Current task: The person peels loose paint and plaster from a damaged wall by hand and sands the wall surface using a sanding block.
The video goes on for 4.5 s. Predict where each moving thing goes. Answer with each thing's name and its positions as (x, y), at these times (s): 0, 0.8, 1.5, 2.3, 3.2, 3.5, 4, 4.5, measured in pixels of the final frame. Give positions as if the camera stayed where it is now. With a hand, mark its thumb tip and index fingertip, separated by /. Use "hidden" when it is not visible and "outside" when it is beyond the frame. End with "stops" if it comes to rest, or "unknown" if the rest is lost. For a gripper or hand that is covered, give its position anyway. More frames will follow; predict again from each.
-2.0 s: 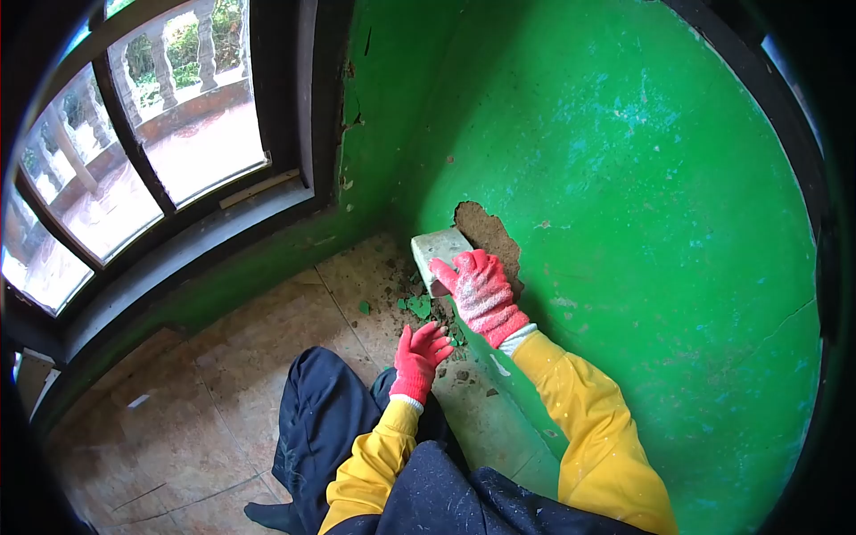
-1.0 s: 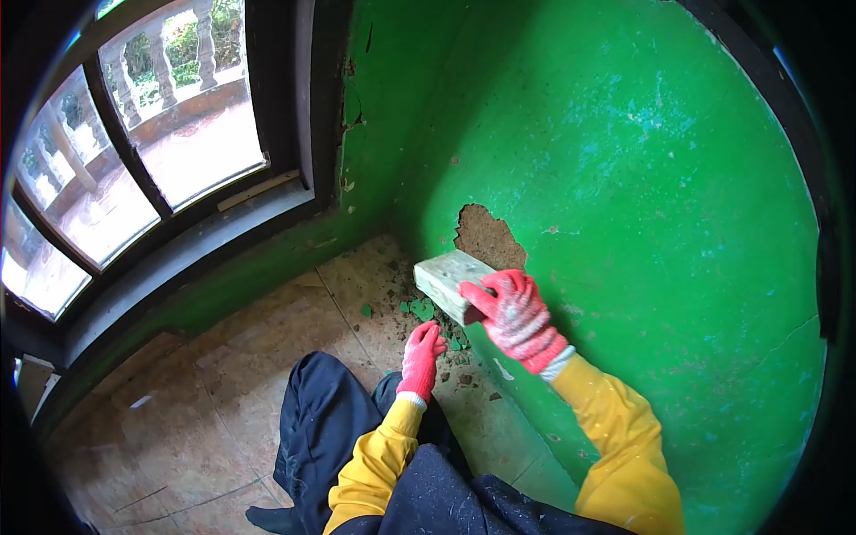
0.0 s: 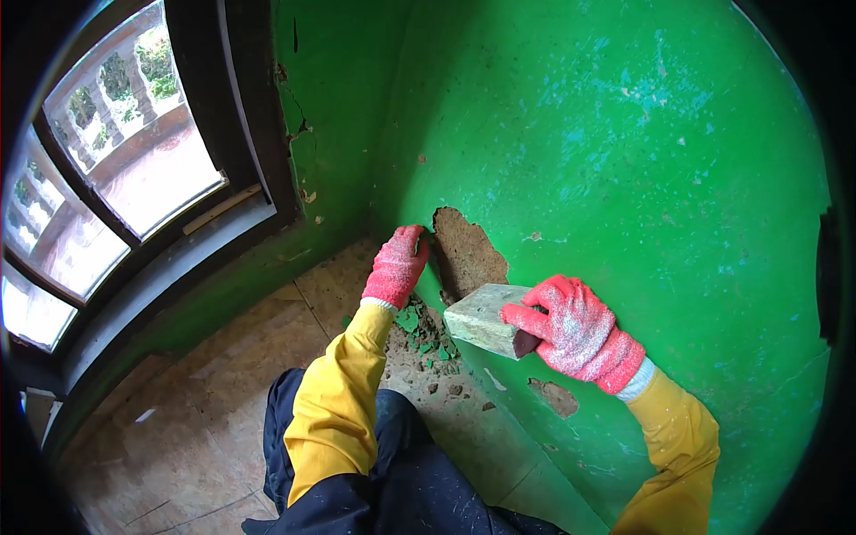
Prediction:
gray-green sanding block: (490, 318) (493, 322) (493, 325) (489, 330) (405, 292) (415, 298) (431, 297) (499, 299)
left hand: (429, 242)/(419, 230) (427, 247)/(419, 232) (423, 236)/(418, 224) (441, 275)/(433, 240) (395, 346)/(388, 329) (396, 345)/(389, 328) (404, 333)/(395, 322) (437, 259)/(426, 253)
right hand: (539, 334)/(511, 317) (528, 336)/(504, 315) (520, 338)/(502, 319) (521, 343)/(499, 324) (415, 318)/(430, 307) (424, 317)/(426, 305) (468, 309)/(451, 290) (571, 301)/(534, 277)

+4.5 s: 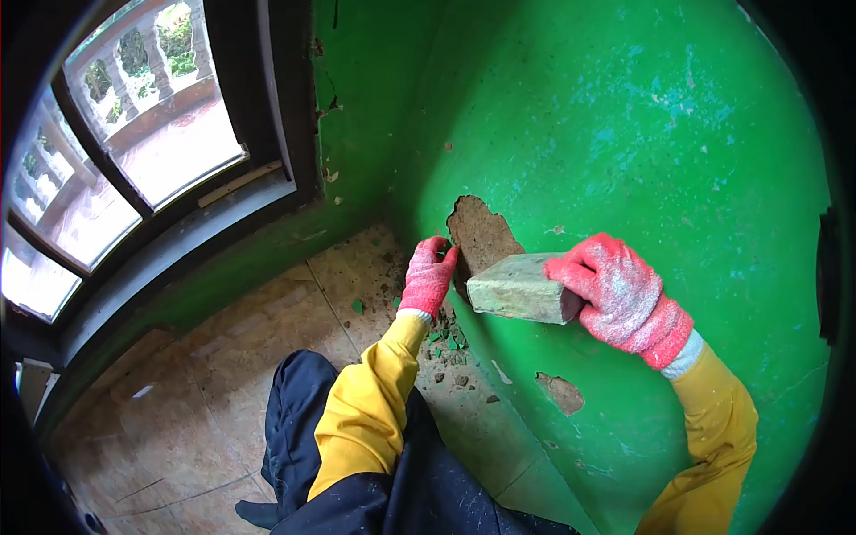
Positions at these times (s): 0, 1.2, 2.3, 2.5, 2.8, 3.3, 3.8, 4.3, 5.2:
gray-green sanding block: (522, 288) (518, 299) (515, 316) (511, 309) (441, 248) (430, 266) (456, 255) (546, 250) (497, 249)
left hand: (455, 248)/(444, 241) (456, 283)/(443, 255) (481, 244)/(488, 196) (443, 266)/(429, 228) (410, 317)/(399, 290) (387, 286)/(423, 269) (467, 267)/(427, 219) (546, 257)/(489, 232) (511, 247)/(443, 221)
right hand: (590, 294)/(558, 267) (564, 312)/(537, 291) (551, 323)/(531, 308) (549, 326)/(526, 312) (482, 275)/(470, 251) (436, 308)/(455, 298) (573, 375)/(584, 320) (717, 309)/(740, 248) (728, 258)/(744, 204)

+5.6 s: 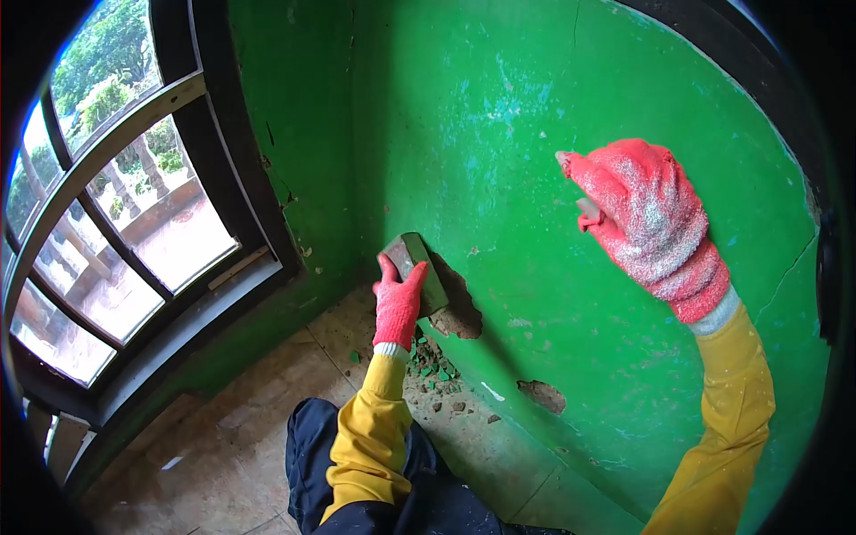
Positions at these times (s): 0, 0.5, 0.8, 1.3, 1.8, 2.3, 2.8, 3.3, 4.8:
gray-green sanding block: (415, 273) (416, 284) (398, 277) (443, 290) (471, 333) (506, 328) (457, 296) (419, 286) (377, 268)
left hand: (425, 264)/(379, 251) (428, 274)/(383, 257) (418, 276)/(367, 258) (452, 284)/(401, 279) (455, 319)/(452, 315) (517, 359)/(485, 325) (461, 296)/(426, 287) (432, 286)/(390, 261) (399, 274)/(352, 247)

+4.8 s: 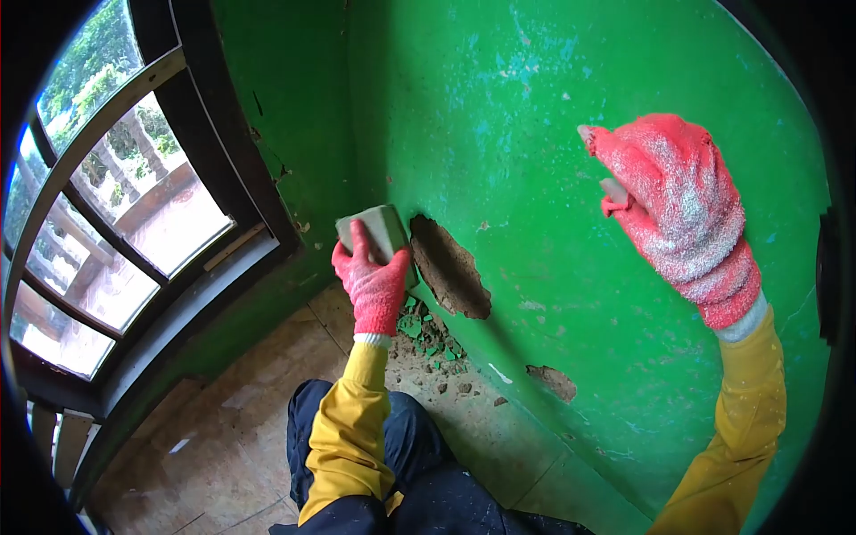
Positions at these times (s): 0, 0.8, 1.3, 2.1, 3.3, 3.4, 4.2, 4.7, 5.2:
gray-green sanding block: (377, 243) (380, 243) (390, 249) (396, 257) (382, 260) (393, 256) (380, 247) stops
left hand: (402, 250)/(351, 222) (414, 256)/(370, 218) (414, 255)/(368, 222) (421, 267)/(374, 236) (394, 255)/(356, 243) (411, 259)/(371, 236) (397, 247)/(358, 229) (395, 240)/(351, 221) (395, 241)/(354, 223)

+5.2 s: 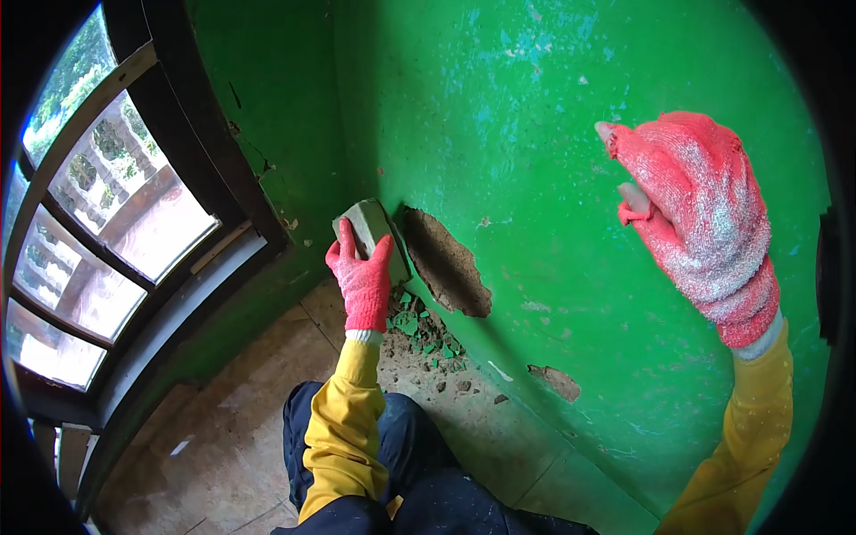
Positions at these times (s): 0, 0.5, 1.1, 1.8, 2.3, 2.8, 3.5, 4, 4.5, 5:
gray-green sanding block: (372, 239) (377, 244) (408, 247) (388, 250) (428, 250) (437, 249) (413, 251) (393, 248) (403, 253) (383, 250)
left hand: (388, 238)/(343, 219) (395, 238)/(344, 219) (411, 241)/(361, 217) (399, 245)/(349, 217) (420, 246)/(378, 220) (418, 246)/(376, 224) (400, 247)/(351, 235) (384, 244)/(337, 228) (400, 253)/(355, 236) (378, 246)/(339, 240)

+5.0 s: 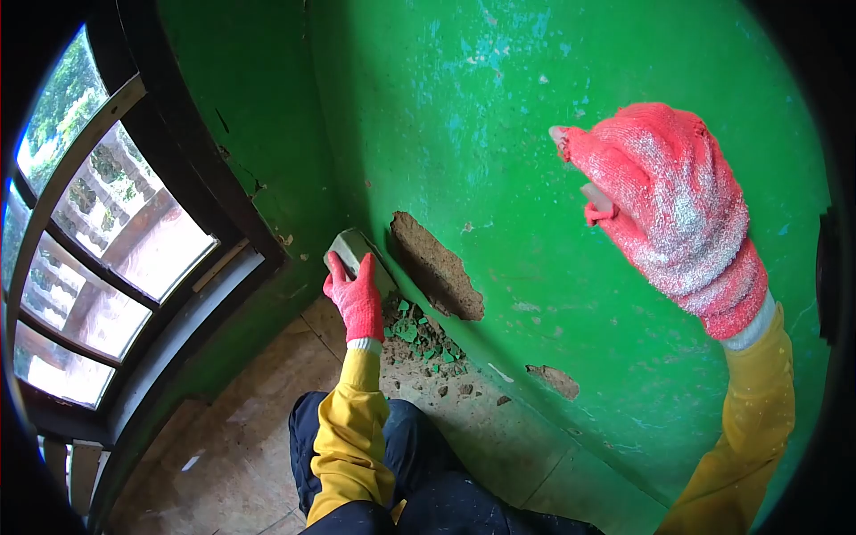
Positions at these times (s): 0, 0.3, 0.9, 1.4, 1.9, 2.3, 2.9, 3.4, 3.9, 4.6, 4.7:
gray-green sanding block: (360, 262) (377, 258) (380, 258) (368, 251) (362, 255) (379, 260) (473, 393) (481, 422) stops
left hand: (370, 256)/(333, 253) (385, 253)/(347, 244) (400, 254)/(362, 236) (396, 256)/(354, 232) (379, 252)/(336, 237) (401, 264)/(362, 242) (487, 413)/(462, 375) (387, 232)/(373, 225) (391, 226)/(380, 212) stops

